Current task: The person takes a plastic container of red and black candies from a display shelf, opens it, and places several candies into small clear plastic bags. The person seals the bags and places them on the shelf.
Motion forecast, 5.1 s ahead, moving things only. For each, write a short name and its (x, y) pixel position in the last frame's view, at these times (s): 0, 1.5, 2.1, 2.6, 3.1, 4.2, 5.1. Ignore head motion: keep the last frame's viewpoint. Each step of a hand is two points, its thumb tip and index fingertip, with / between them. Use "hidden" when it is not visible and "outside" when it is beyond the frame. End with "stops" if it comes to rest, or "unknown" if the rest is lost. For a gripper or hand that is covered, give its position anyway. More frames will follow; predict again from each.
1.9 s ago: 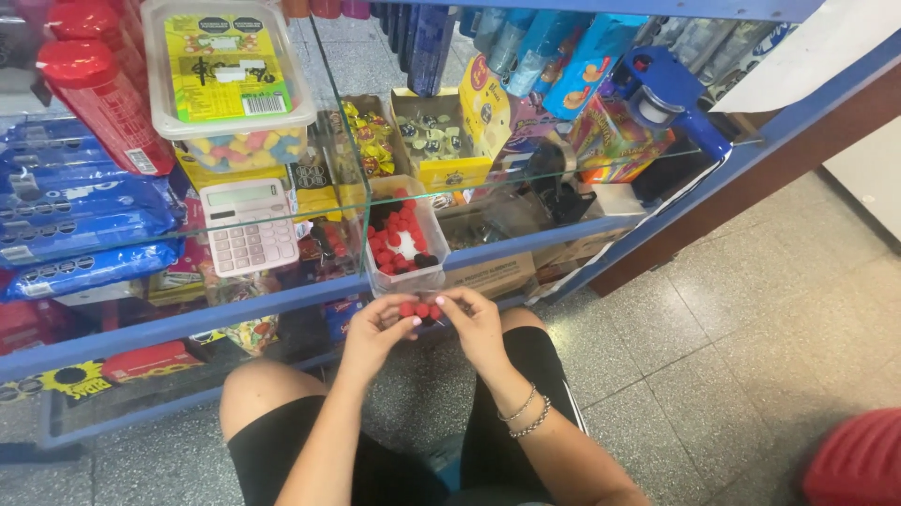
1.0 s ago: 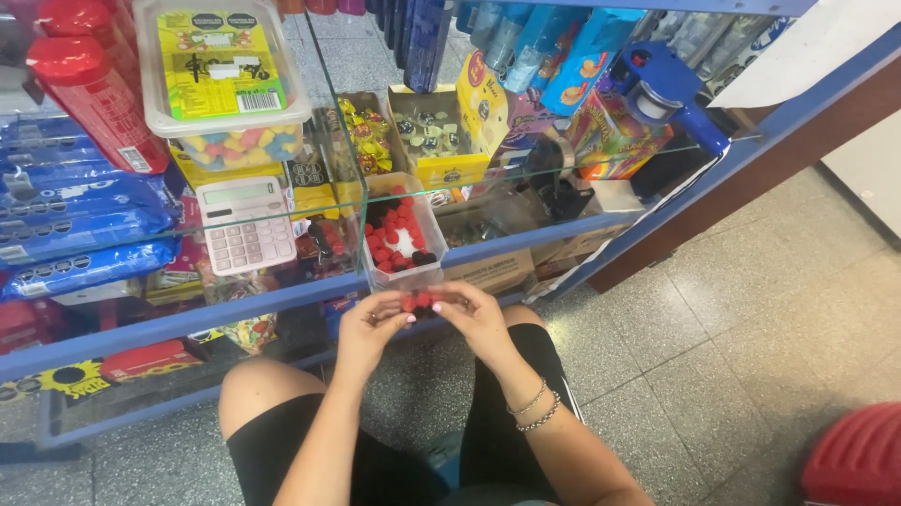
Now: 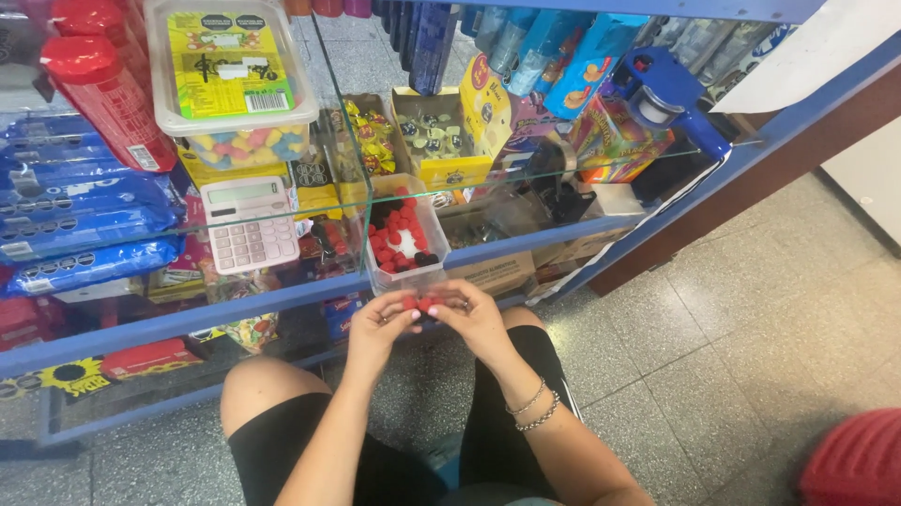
small clear bag of red and black candies: (421, 305) (425, 310) stops
left hand: (419, 313)/(413, 289) (412, 303)/(415, 295) (406, 304)/(410, 295) (408, 312)/(414, 308) (396, 302)/(406, 285) (427, 320)/(433, 308) (423, 313)/(429, 304)
right hand: (425, 308)/(428, 284) (438, 298)/(433, 296) (439, 296)/(435, 290) (446, 301)/(440, 292) (452, 307)/(444, 311) (611, 202)/(608, 193) (582, 179)/(614, 182)

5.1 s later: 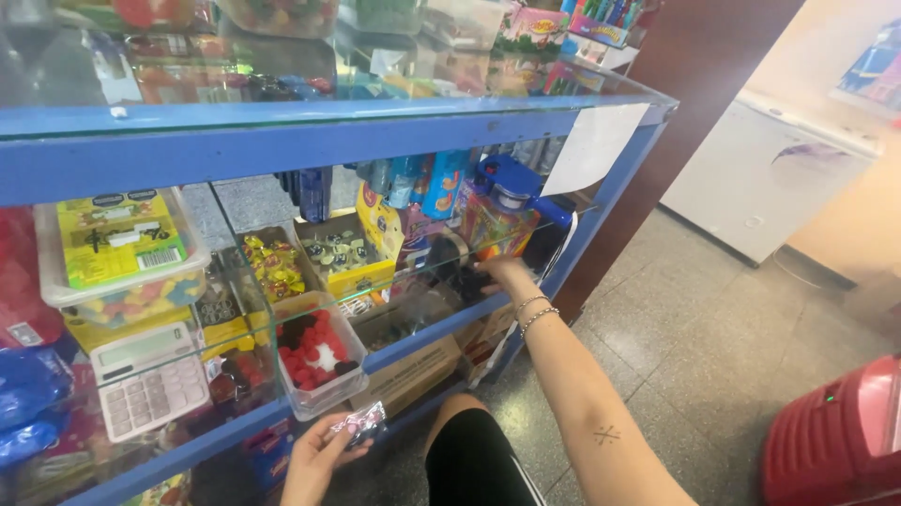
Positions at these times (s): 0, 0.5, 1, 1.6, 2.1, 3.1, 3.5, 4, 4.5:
right hand: (474, 265)/(502, 262) (479, 268)/(494, 262) (492, 274)/(492, 259) (482, 280)/(483, 279) (481, 280)/(489, 287) (484, 284)/(487, 288) (485, 284)/(492, 289) (487, 281)/(496, 286) (491, 278)/(490, 267)

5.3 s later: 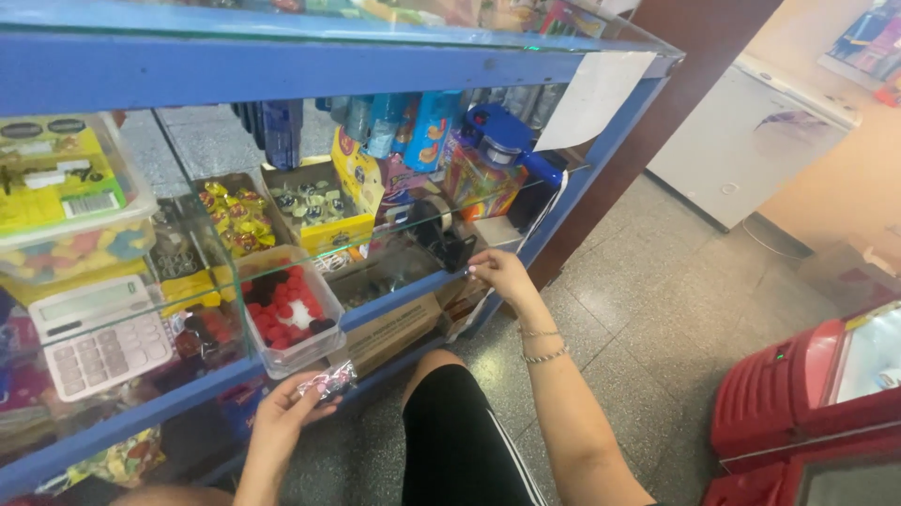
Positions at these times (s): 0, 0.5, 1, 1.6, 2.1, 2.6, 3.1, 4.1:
small clear bag of red and black candies: (329, 382) (335, 380) (329, 383) (327, 381) (328, 383) (334, 383) (338, 384) (198, 339)
piece of clear adhesive tape: (466, 275) (390, 373) (347, 391) hidden hidden hidden hidden hidden
left hand: (321, 389)/(327, 372) (331, 388)/(329, 373) (330, 391)/(327, 374) (330, 390)/(324, 371) (326, 388)/(326, 370) (344, 396)/(337, 373) (342, 398)/(337, 377) (224, 388)/(209, 374)
right hand: (470, 267)/(468, 265) (394, 368)/(392, 364) (348, 386)/(354, 379) (341, 382)/(349, 377) (340, 378)/(358, 384) (342, 384)/(348, 379) (346, 394)/(345, 378) (401, 379)/(394, 393)

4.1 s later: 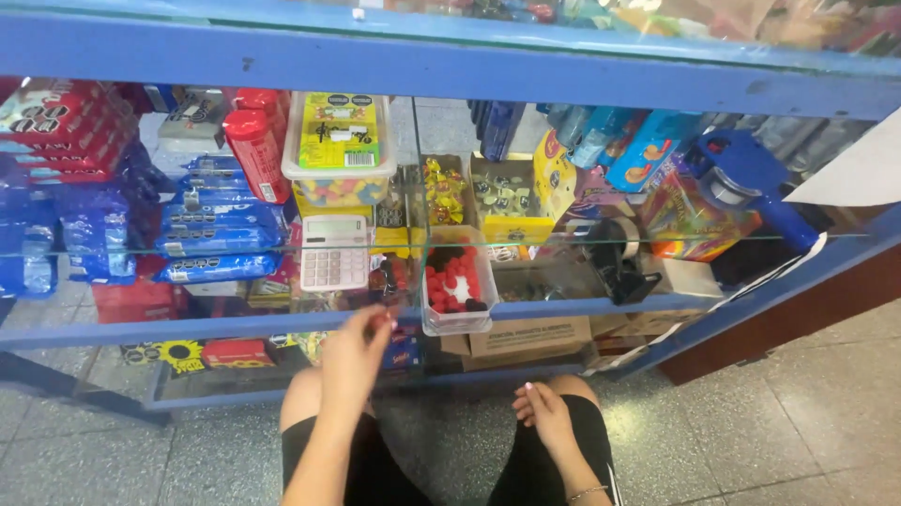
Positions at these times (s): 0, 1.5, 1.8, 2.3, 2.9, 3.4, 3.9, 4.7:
small empty clear plastic bag: hidden hidden (534, 334) (515, 374) (502, 379) (497, 380) (498, 376) (495, 365)
left hand: (390, 324)/(383, 309) (468, 395)/(491, 395) (498, 367)/(501, 344) (497, 371)/(500, 358) (487, 372)/(489, 363) (479, 371)/(481, 356) (483, 372)/(482, 362) (477, 360)/(480, 351)
right hand: (528, 385)/(517, 395) (533, 311)/(533, 307) (568, 328)/(557, 323) (530, 376)/(532, 367) (523, 367)/(518, 365) (522, 370)/(518, 366) (522, 369)/(517, 374) (517, 370)/(512, 362)

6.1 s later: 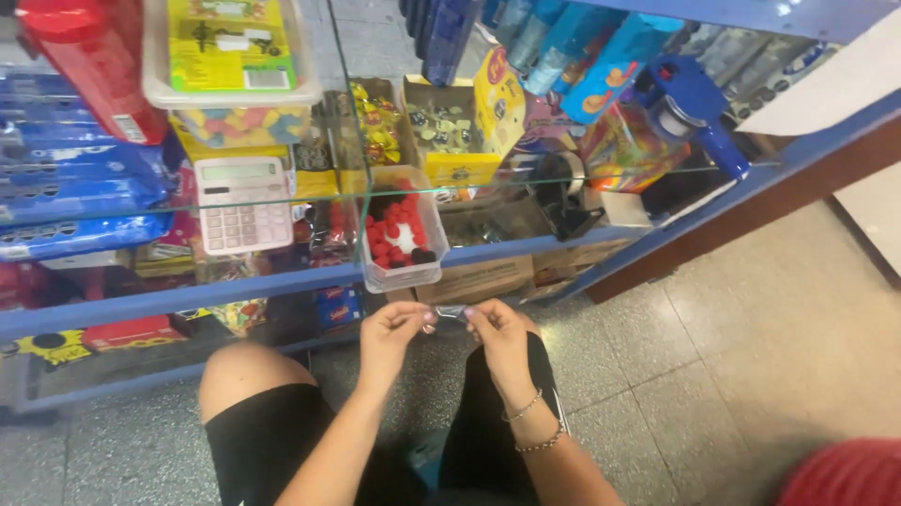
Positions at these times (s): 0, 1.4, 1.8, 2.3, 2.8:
left hand: (431, 316)/(430, 306) (429, 318)/(431, 313) (431, 316)/(430, 308) (431, 316)/(426, 294) (443, 326)/(447, 323)
right hand: (467, 311)/(467, 315) (461, 314)/(459, 316) (459, 316)/(457, 309) (459, 313)/(461, 310) (447, 330)/(451, 330)

